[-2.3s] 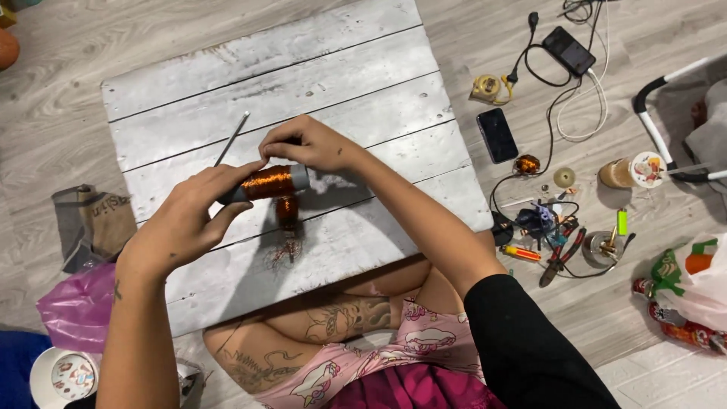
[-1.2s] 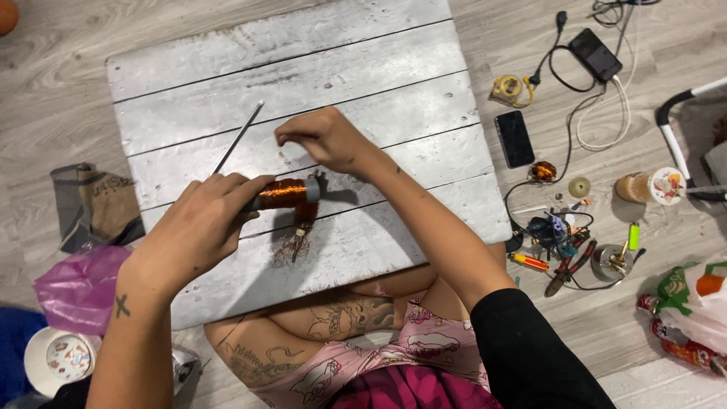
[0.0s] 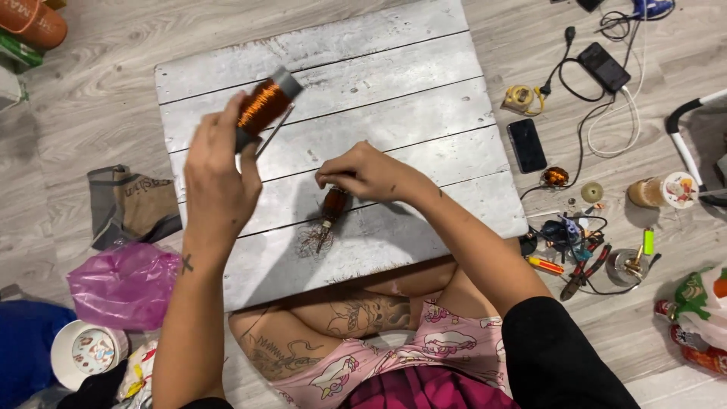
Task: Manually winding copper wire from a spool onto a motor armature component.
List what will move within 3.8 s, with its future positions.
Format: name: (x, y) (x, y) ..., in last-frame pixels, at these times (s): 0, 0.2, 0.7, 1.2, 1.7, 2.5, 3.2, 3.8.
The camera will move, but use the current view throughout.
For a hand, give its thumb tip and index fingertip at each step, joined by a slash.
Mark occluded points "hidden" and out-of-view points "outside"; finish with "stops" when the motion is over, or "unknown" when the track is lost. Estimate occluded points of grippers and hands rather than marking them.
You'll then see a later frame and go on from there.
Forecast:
gray tube spool wound with copper wire: (261, 109) (295, 151) (269, 111) (331, 202) (312, 182) (259, 164) (272, 183) (257, 149)
left hand: (260, 143)/(249, 97) (265, 171)/(285, 135) (265, 149)/(259, 94) (298, 211)/(308, 142) (268, 185)/(300, 150) (241, 200)/(239, 132) (270, 214)/(279, 169) (267, 173)/(266, 130)
right hand: (327, 176)/(316, 180) (326, 157)/(318, 163) (323, 185)/(314, 191) (334, 163)/(320, 164) (324, 140)/(311, 147) (323, 202)/(313, 206) (312, 185)/(300, 189) (314, 179)/(312, 187)

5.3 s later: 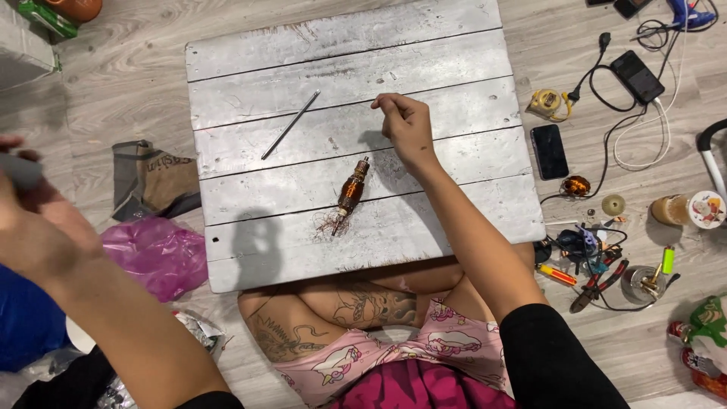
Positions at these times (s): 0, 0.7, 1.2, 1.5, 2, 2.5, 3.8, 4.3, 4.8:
gray tube spool wound with copper wire: hidden (227, 95) (294, 75) (295, 71) (161, 120) (67, 159) (120, 169) (164, 158) (217, 147)
right hand: (381, 100)/(369, 107) (337, 184)/(289, 172) (317, 188)/(313, 186) (319, 213)/(311, 207) (384, 93)/(382, 101) (424, 83)/(418, 87) (370, 199)/(364, 192) (387, 194)/(395, 187) (413, 124)/(432, 148)

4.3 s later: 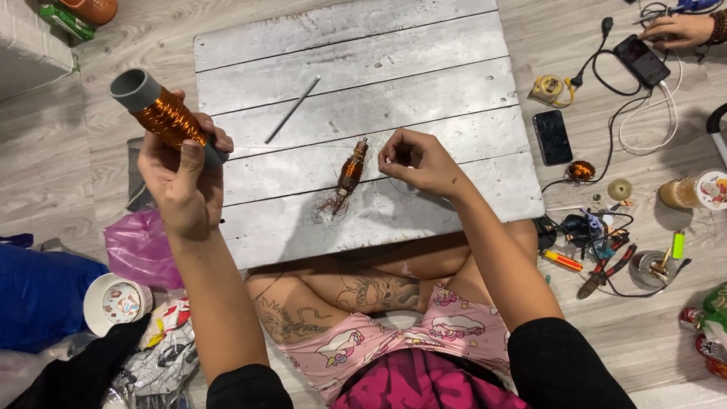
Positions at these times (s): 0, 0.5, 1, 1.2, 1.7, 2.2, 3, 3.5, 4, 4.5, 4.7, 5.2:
gray tube spool wound with copper wire: (170, 119) (219, 113) (289, 26) (334, 29) (357, 39) (355, 53) (375, 81) (365, 70) (370, 83) (377, 99) (374, 89) (361, 66)
left hand: (189, 135)/(177, 93) (243, 130)/(229, 92) (307, 38)/(298, 14) (350, 45)/(345, 26) (373, 57)/(370, 35) (366, 69)/(363, 44) (358, 93)/(381, 52) (358, 90)/(365, 49) (356, 91)/(372, 63) (366, 96)/(380, 76) (352, 96)/(383, 62) (375, 82)/(371, 48)
right hand: (383, 171)/(390, 163) (408, 104)/(426, 126) (408, 70)/(422, 30) (422, 62)/(447, 27) (395, 65)/(400, 3) (380, 85)/(377, 84) (400, 67)/(394, 69) (385, 88)/(386, 91) (387, 82)/(390, 82) (388, 83)/(388, 65) (387, 73)/(391, 68) (386, 67)/(388, 46)

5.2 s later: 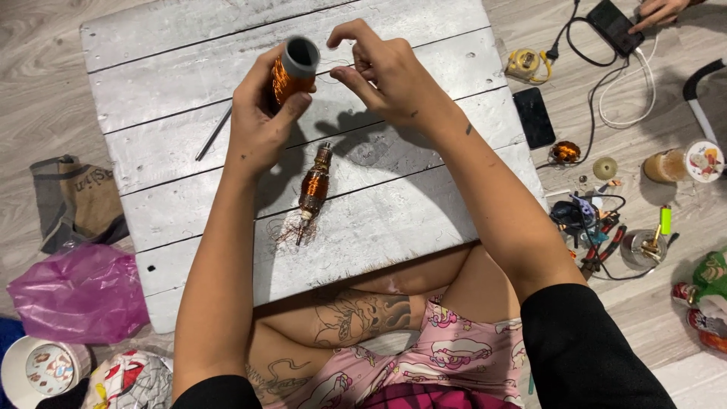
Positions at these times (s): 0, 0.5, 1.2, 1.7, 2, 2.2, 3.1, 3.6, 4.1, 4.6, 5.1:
gray tube spool wound with copper wire: (293, 77) (275, 73) (264, 87) (271, 94) (280, 102) (284, 108) (283, 106) (303, 117) (278, 102) (258, 95) (264, 98)
left hand: (317, 98)/(303, 50) (283, 76)/(286, 44) (244, 76)/(280, 55) (253, 83)/(292, 63) (267, 96)/(296, 82) (272, 106)/(301, 93) (270, 102)/(301, 90) (300, 124)/(310, 112) (264, 100)/(296, 85) (237, 84)/(273, 64) (234, 88)/(272, 74)
right hand: (329, 73)/(327, 42) (331, 76)/(322, 43) (341, 67)/(332, 47) (328, 85)/(316, 75) (326, 84)/(325, 81) (345, 75)/(336, 59) (344, 64)/(334, 66) (359, 63)/(369, 95) (328, 90)/(339, 87) (322, 109)/(320, 101) (360, 55)/(345, 44)

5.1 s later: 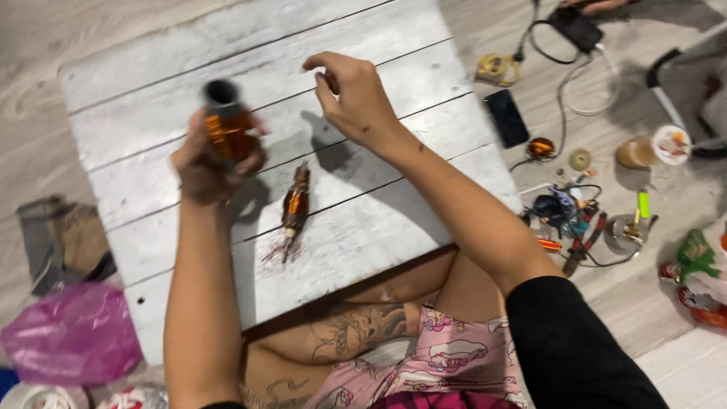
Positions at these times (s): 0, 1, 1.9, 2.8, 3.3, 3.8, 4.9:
gray tube spool wound with copper wire: (231, 128) (172, 124) (251, 126) (238, 152) (285, 197) (291, 225) (285, 223)
left hand: (200, 122)/(236, 105) (151, 108)/(176, 110) (241, 112)/(261, 122) (252, 161)/(234, 138) (288, 209)/(264, 181) (265, 228)/(265, 217) (275, 237)/(258, 197)
right hand: (321, 78)/(305, 69) (371, 77)/(364, 24) (299, 134)/(287, 130) (306, 136)/(287, 136) (308, 192)/(298, 190) (302, 199)/(296, 206) (285, 205)/(278, 207)

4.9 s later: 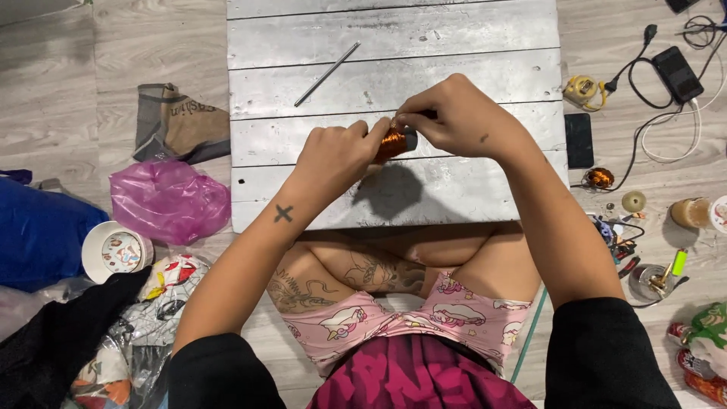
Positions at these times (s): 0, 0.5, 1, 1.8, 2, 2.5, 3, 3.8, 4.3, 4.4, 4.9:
gray tube spool wound with copper wire: (389, 144) (354, 104) (334, 60) (304, 45) (328, 67) (315, 77) (300, 79) (305, 89) (309, 90) (309, 90) (317, 91)
left hand: (373, 155)/(378, 113) (366, 127)/(371, 71) (344, 65)/(348, 59) (319, 49)/(314, 60) (339, 70)/(336, 73) (328, 77)/(327, 79) (311, 80)/(316, 86) (316, 88)/(322, 91) (319, 90)/(325, 95) (319, 90)/(325, 95) (327, 94)/(332, 94)
right hand: (408, 121)/(400, 122) (389, 139)/(379, 152) (400, 130)/(393, 140) (423, 126)/(419, 112) (383, 144)/(393, 68) (350, 106)/(351, 98) (359, 111)/(358, 102) (360, 119)/(363, 106) (362, 123)/(360, 71) (361, 124)/(360, 72) (375, 113)/(371, 54)

